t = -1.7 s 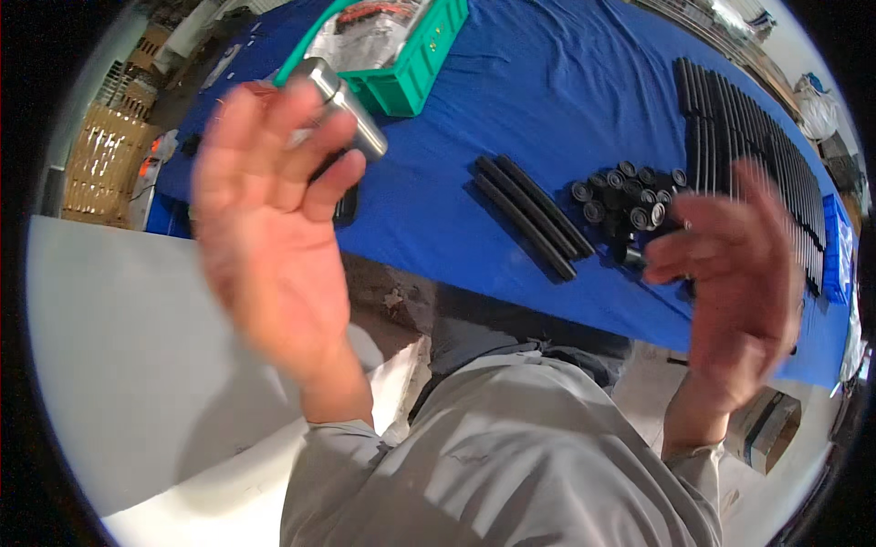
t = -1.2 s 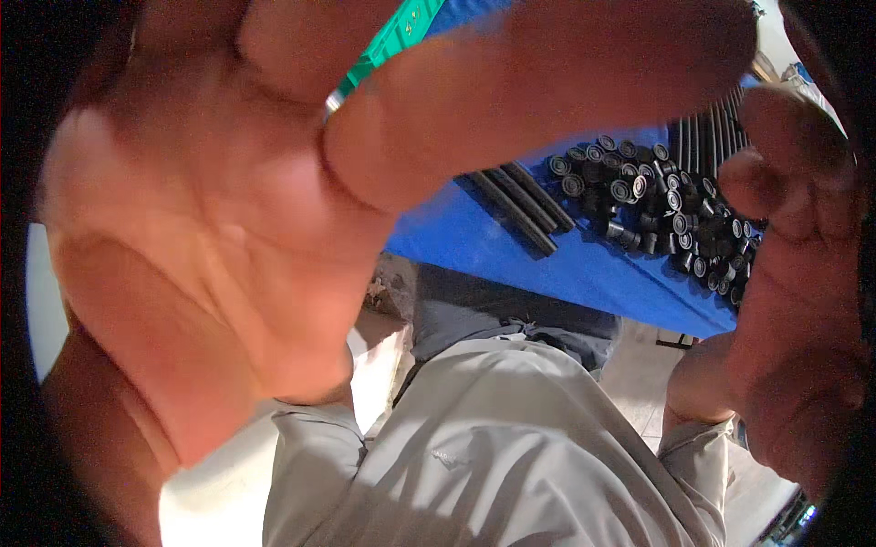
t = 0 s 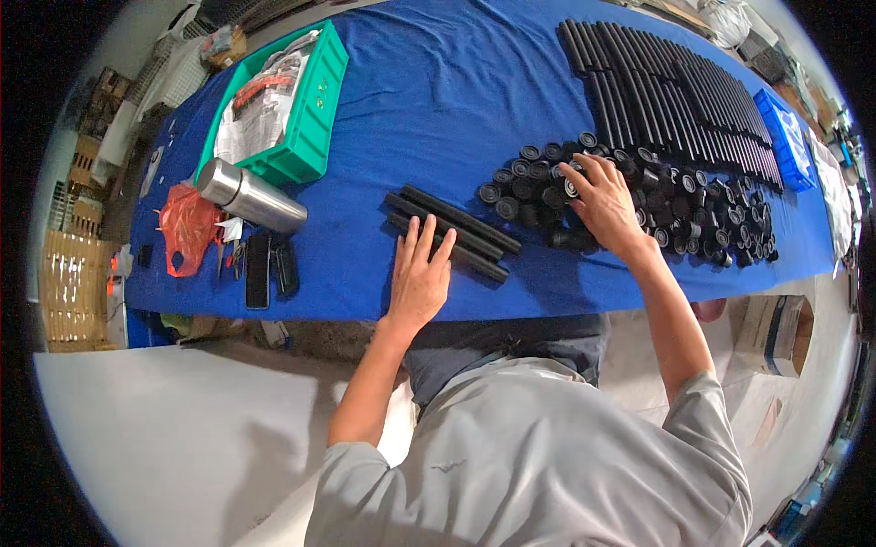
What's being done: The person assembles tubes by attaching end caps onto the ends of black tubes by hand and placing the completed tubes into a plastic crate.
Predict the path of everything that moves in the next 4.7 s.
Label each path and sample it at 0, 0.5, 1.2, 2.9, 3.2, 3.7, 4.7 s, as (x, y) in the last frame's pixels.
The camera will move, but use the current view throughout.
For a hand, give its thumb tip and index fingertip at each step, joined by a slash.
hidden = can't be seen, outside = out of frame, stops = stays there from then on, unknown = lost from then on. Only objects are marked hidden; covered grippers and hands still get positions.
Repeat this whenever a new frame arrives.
black end cap: (574, 182) (606, 261) (596, 260) stops
left hand: (448, 263)/(451, 228) (437, 257)/(444, 237) (439, 247)/(448, 223) (441, 240)/(449, 218) (425, 246)/(437, 230) (428, 250)/(440, 235) (439, 258)/(432, 231)
right hand: (581, 199)/(566, 165) (603, 276)/(613, 239) (603, 335)/(622, 322) (573, 367)/(573, 362) (546, 321)/(550, 311) (573, 295)/(588, 279) (560, 292)/(567, 285)

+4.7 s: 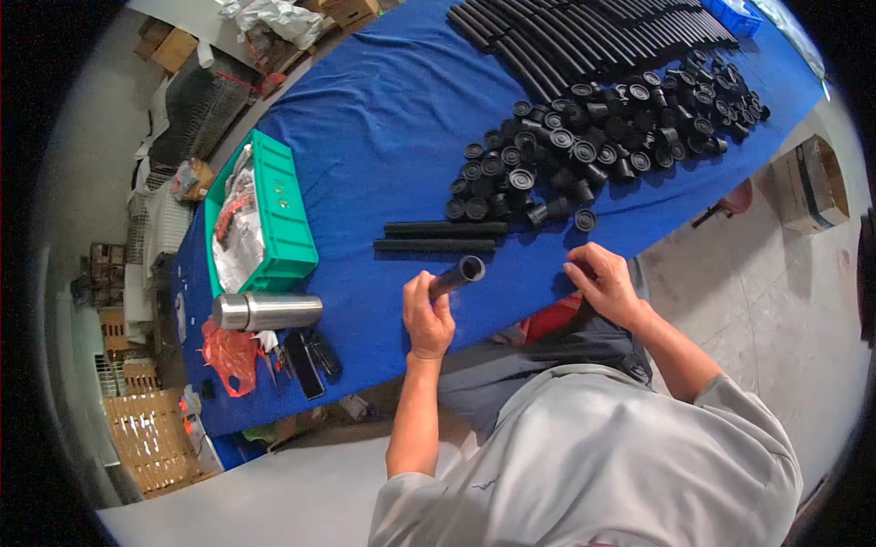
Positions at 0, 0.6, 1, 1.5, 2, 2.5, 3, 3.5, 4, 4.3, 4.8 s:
black tube: (449, 280) (459, 268) (457, 261) (464, 268) (461, 281) (485, 288) (482, 312) (490, 303) (488, 302) (490, 304) (472, 312)
left hand: (444, 291)/(424, 271) (446, 287)/(430, 266) (446, 282)/(430, 260) (451, 283)/(436, 265) (450, 287)/(436, 272) (503, 322)/(488, 292) (459, 322)/(491, 308) (458, 317)/(479, 302) (474, 312)/(489, 291) (477, 315)/(486, 293) (473, 319)/(476, 300)
right hand: (569, 268)/(572, 258) (564, 321)/(566, 314) (566, 335)/(569, 326) (570, 317)/(579, 309) (544, 353)/(563, 344) (544, 320)/(543, 264) (515, 327)/(500, 298) (507, 318)/(503, 280) (512, 307)/(524, 283) (520, 309)/(531, 286) (573, 247)/(592, 206)

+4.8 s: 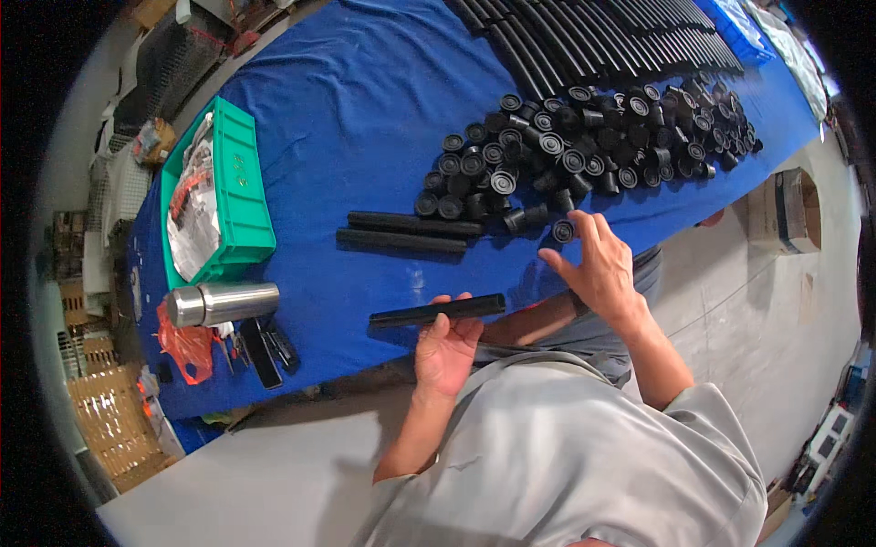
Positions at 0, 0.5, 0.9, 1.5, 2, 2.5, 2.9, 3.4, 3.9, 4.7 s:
black tube: (438, 312) (433, 314) (428, 321) (464, 351) (436, 350) (415, 325) (426, 325) (410, 330) (423, 325) (440, 308)
black end cap: (563, 231) (559, 254) (550, 264) (550, 264) (550, 264) (550, 257) (506, 314) (510, 316) (517, 314) (545, 287)
left hand: (438, 318)/(441, 297) (432, 317)/(437, 299) (430, 321)/(441, 305) (481, 350)/(459, 314) (467, 360)/(440, 325) (411, 323)/(421, 317) (418, 320)/(430, 314) (452, 327)/(440, 307) (460, 320)/(453, 302) (462, 308)/(452, 290)
right hand: (547, 253)/(573, 215) (549, 266)/(559, 237) (524, 323)/(526, 259) (474, 358)/(448, 329) (485, 359)/(478, 331) (548, 284)/(539, 245) (501, 335)/(495, 296) (502, 336)/(494, 302) (508, 333)/(502, 299) (516, 309)/(516, 283)

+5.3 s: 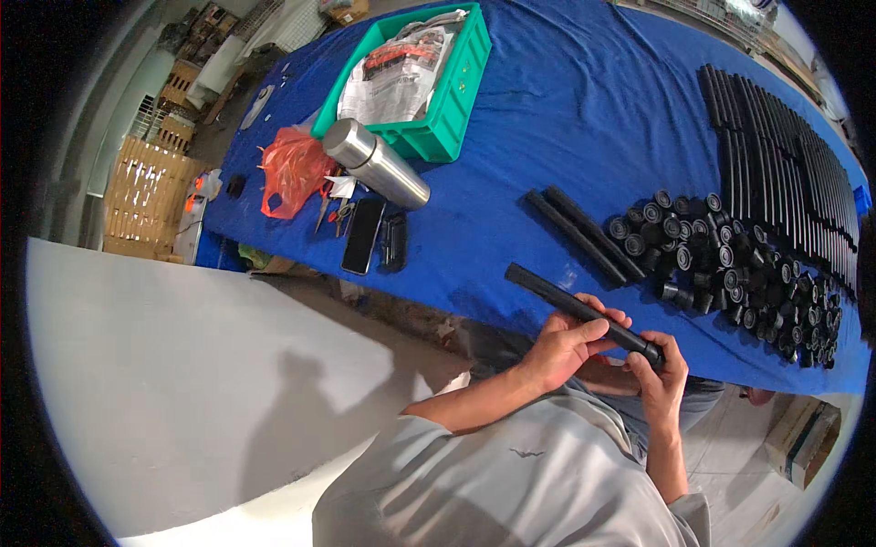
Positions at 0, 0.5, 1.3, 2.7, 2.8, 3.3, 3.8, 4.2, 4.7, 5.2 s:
black tube: (584, 313) (585, 311) (589, 317) (608, 318) (615, 318) (589, 170) (502, 68) (487, 62) (487, 65) (494, 69)
black end cap: (654, 356) (646, 363) (649, 363) (660, 358) (669, 355) (643, 145) (513, 42) (496, 38) (498, 38) (504, 39)
left hand: (602, 324)/(600, 306) (594, 319)/(597, 301) (568, 317)/(574, 300) (577, 336)/(583, 322) (570, 346)/(574, 324) (558, 198)/(555, 170) (502, 83)/(504, 69) (492, 73)/(490, 64) (492, 76)/(485, 72) (551, 117)/(548, 97)
right hand: (632, 354)/(640, 339) (622, 359)/(639, 340) (612, 360)/(628, 336) (627, 353)/(636, 335) (636, 350)/(646, 332) (625, 348)/(638, 329) (634, 340)/(640, 340) (635, 343)/(641, 342) (637, 344)/(643, 345) (632, 335)/(640, 335)

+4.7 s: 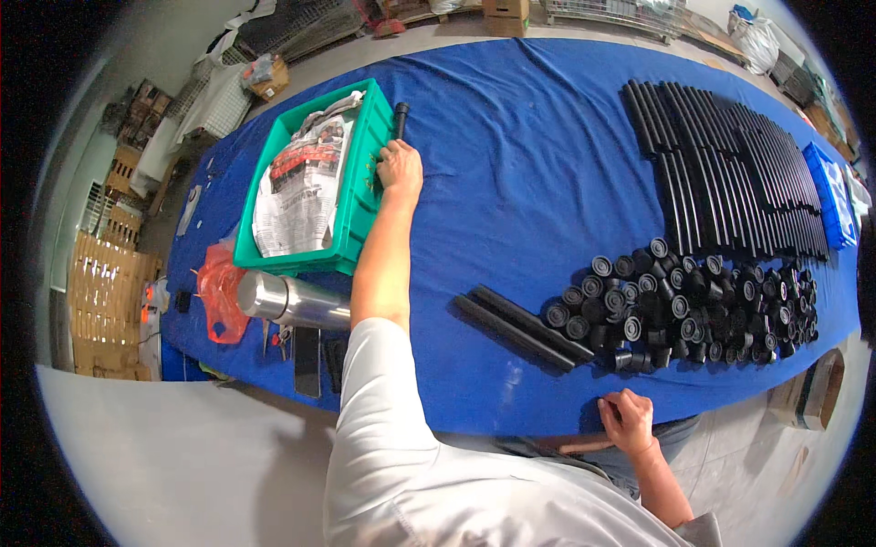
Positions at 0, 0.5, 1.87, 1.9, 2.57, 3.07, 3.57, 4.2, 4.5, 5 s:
black tube: (515, 335) (515, 335) (513, 333) (511, 334) (515, 418) (540, 466) (512, 425) (524, 433) (537, 443) (477, 423)
left hand: (404, 151)/(395, 148) (467, 193)/(461, 171) (505, 356)/(513, 323) (500, 358)/(510, 325) (492, 427)/(505, 407) (512, 486)/(519, 461) (512, 436)/(516, 413) (487, 420)/(506, 404) (471, 436)/(494, 421) (477, 423)/(485, 406)
right hand: (602, 403)/(608, 403) (594, 398)/(602, 396) (631, 380)/(622, 380) (632, 380)/(623, 379) (591, 444)/(595, 420) (534, 483)/(534, 458) (529, 486)/(540, 434) (545, 459)/(550, 428) (544, 463)/(546, 431) (570, 436)/(594, 400)

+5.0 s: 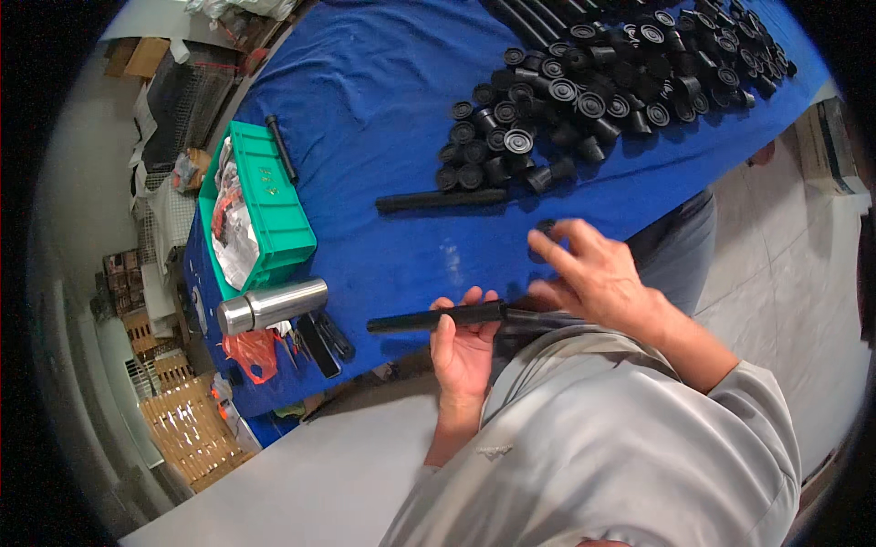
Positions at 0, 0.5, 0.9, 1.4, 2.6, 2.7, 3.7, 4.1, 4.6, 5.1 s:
black tube: (437, 319) (448, 304) (448, 312) (457, 309) (482, 266) (479, 267) (469, 267) stops
black end cap: (547, 232) (540, 294) (540, 298) (545, 297) (569, 265) (566, 264) (539, 275) (546, 265) stops
left hand: (442, 319)/(445, 299) (482, 307)/(459, 284) (488, 311)/(457, 290) (496, 303)/(471, 286) (472, 271)/(465, 251) (471, 273)/(463, 252) (462, 274)/(456, 252) (466, 275)/(459, 253) (471, 274)/(464, 252) (471, 273)/(465, 251)
right hand: (540, 289)/(537, 238) (541, 311)/(537, 280) (536, 317)/(529, 282) (542, 314)/(533, 281) (547, 282)/(551, 253) (546, 277)/(549, 247) (528, 287)/(524, 257) stops

